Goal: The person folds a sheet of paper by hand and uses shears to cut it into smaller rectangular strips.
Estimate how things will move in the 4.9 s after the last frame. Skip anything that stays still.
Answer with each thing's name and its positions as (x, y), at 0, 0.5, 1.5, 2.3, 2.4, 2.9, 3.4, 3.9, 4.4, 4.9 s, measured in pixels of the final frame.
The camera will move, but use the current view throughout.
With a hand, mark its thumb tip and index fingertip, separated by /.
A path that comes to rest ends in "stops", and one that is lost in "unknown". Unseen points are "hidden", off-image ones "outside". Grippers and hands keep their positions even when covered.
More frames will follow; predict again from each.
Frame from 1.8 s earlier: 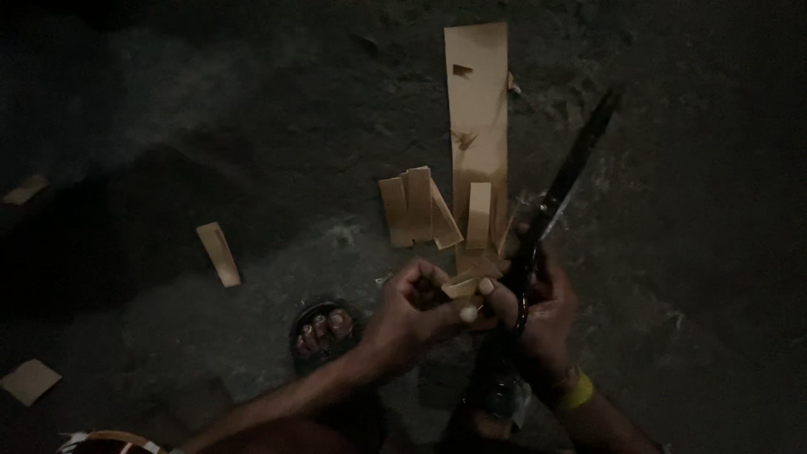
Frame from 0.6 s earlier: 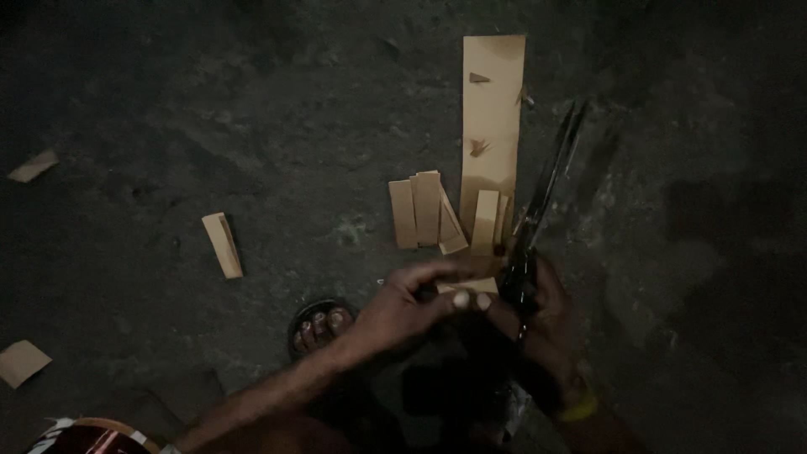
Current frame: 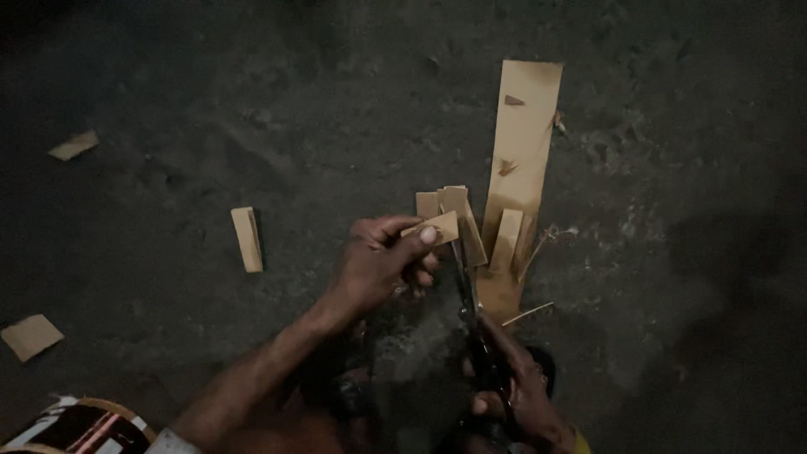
large black shears: (470, 315) (464, 302) (464, 304) (467, 294) (504, 277) (579, 264) (543, 266) (534, 273) (525, 277) (566, 281)
folded brown paper strip: (434, 230) (433, 245) (434, 253) (434, 255) (443, 274) (475, 298) (486, 310) (481, 313) (487, 330) (491, 320)
left hand: (431, 234)/(440, 235) (438, 246)/(450, 245) (439, 253)/(451, 256) (439, 260)/(451, 255) (444, 280)/(455, 267) (451, 294)/(470, 301) (456, 303)/(475, 294) (455, 305)/(472, 301) (462, 325)/(485, 312) (448, 297)/(446, 271)
right hand: (473, 389)/(482, 316) (447, 370)/(468, 292) (449, 374)/(465, 290) (448, 358)/(467, 298) (459, 342)/(481, 284) (508, 307)/(554, 259) (524, 311)/(517, 276) (513, 313)/(500, 290) (493, 331)/(495, 293) (501, 319)/(522, 289)

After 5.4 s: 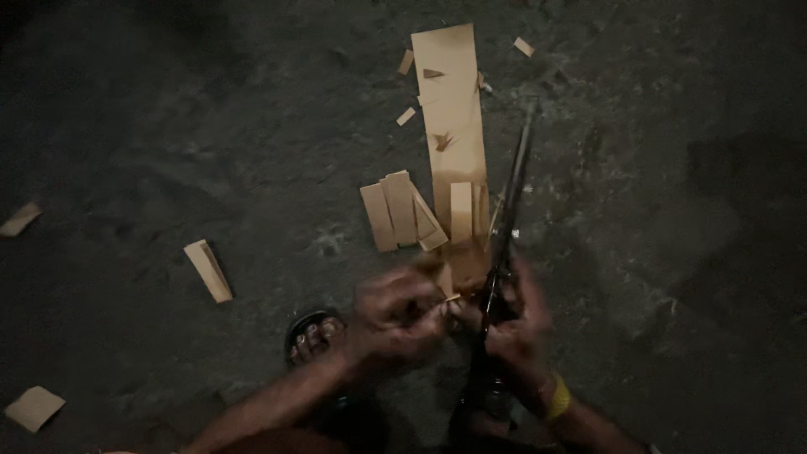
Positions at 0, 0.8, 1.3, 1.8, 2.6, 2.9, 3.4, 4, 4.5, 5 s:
large black shears: (504, 240) (509, 252) (457, 296) (457, 299) (445, 288) (457, 311) (438, 304) (435, 305) (435, 308) (537, 253)
folded brown paper strip: (451, 293) (431, 261) (395, 243) (390, 248) (384, 237) (375, 229) (405, 209) (406, 219) (410, 218) (470, 294)
left hand: (442, 309)/(444, 297) (435, 273)/(436, 246) (418, 250)/(414, 223) (419, 257)/(416, 231) (413, 270)/(396, 215) (395, 256)/(372, 241) (395, 265)/(390, 244) (398, 270)/(394, 263) (397, 270)/(394, 260) (453, 321)/(451, 311)
right hand: (459, 305)/(487, 259) (480, 318)/(496, 263) (447, 381)/(461, 295) (445, 363)/(458, 291) (435, 355)/(447, 284) (461, 385)/(458, 309) (443, 391)/(441, 299) (442, 383)/(441, 306) (438, 374)/(437, 306) (489, 313)/(506, 274)

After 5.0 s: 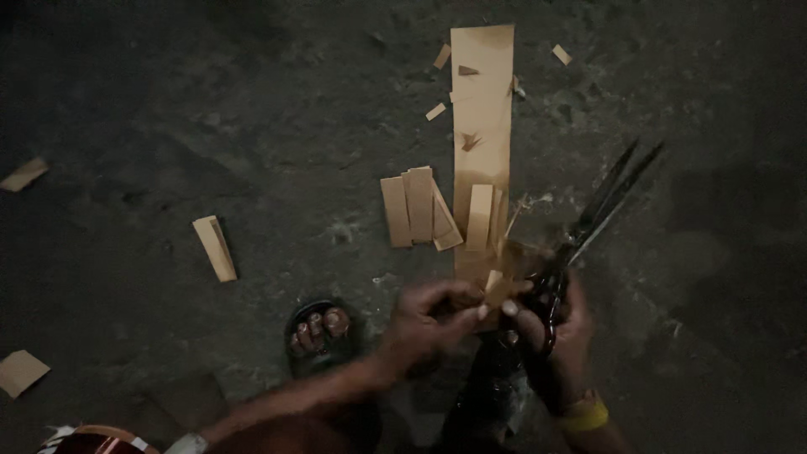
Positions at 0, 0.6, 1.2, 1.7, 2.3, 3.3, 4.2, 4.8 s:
large black shears: (570, 250) (684, 236) (579, 248) (551, 250) (560, 228) (539, 232) (599, 229) (519, 231)
folded brown paper strip: (502, 280) (651, 200) stops
folded brown paper strip: (420, 206) (435, 204) (446, 204) (459, 236) (488, 284) (495, 303) (547, 279) (498, 273)
left hand: (474, 308)/(472, 297) (446, 244)/(415, 203) (429, 248)/(420, 211) (418, 259)/(418, 226) (424, 289)/(441, 261) (428, 295)/(440, 263) (441, 312)/(469, 294) (462, 308)/(474, 307)
right hand: (513, 303)/(533, 267) (616, 260)/(635, 261) (531, 291)/(568, 259) (507, 297)/(548, 262) (515, 285)/(537, 240) (491, 312)/(517, 248) (541, 286)/(560, 249) (485, 296)/(519, 242)

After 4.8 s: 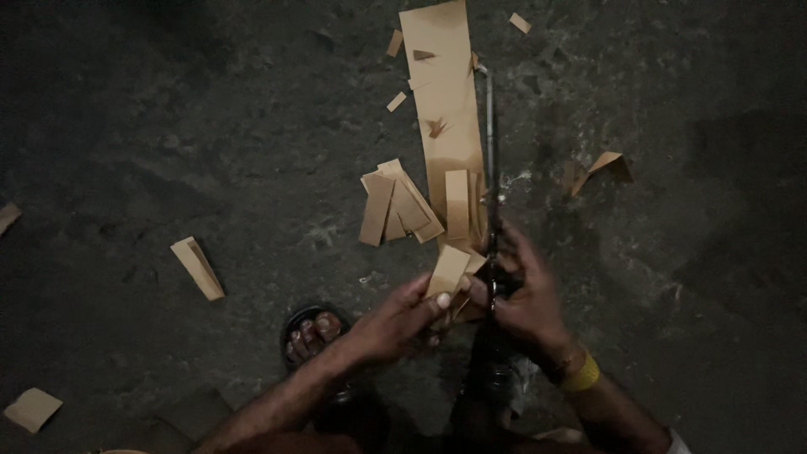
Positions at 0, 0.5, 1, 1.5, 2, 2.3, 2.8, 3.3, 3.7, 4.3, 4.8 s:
large black shears: (493, 208) (518, 211) (487, 225) (489, 221) (475, 233) (470, 227) (464, 229) (467, 223) (490, 219) (449, 296) (438, 292)
folded brown paper strip: (451, 272) (457, 280) (449, 279) (447, 279) (417, 237) (411, 236) (417, 265) (407, 245) (428, 247) (379, 214) (375, 220)
left hand: (449, 296)/(462, 292) (448, 296)/(456, 299) (445, 289)/(457, 296) (449, 290)/(461, 287) (432, 249)/(445, 252) (427, 249)/(440, 254) (398, 241)/(403, 200) (413, 243)/(396, 201) (439, 276)/(442, 266) (396, 231)/(396, 224) (392, 236)/(395, 225)
right hand: (468, 281)/(496, 219) (486, 276)/(526, 207) (475, 291)/(502, 227) (463, 279)/(499, 224) (441, 301)/(464, 245) (439, 294)/(462, 243) (440, 296)/(451, 251) (440, 289)/(456, 248) (457, 285)/(480, 233) (446, 377)/(453, 301) (432, 372)/(446, 294)

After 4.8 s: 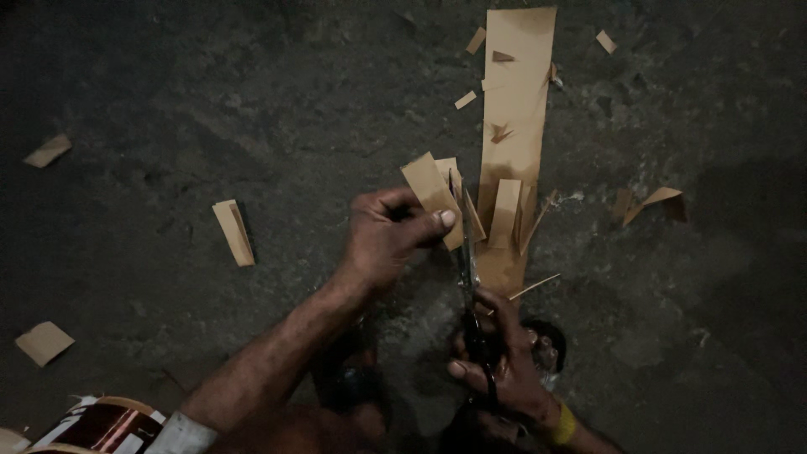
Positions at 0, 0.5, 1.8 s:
large black shears: (469, 284) (473, 284) (497, 225)
folded brown paper strip: (432, 197) (437, 205) (458, 276)
left hand: (448, 215)/(450, 206) (451, 223)/(451, 214) (466, 305)/(480, 261)
right hand: (450, 360)/(475, 288) (459, 350)/(473, 290) (491, 294)/(473, 253)

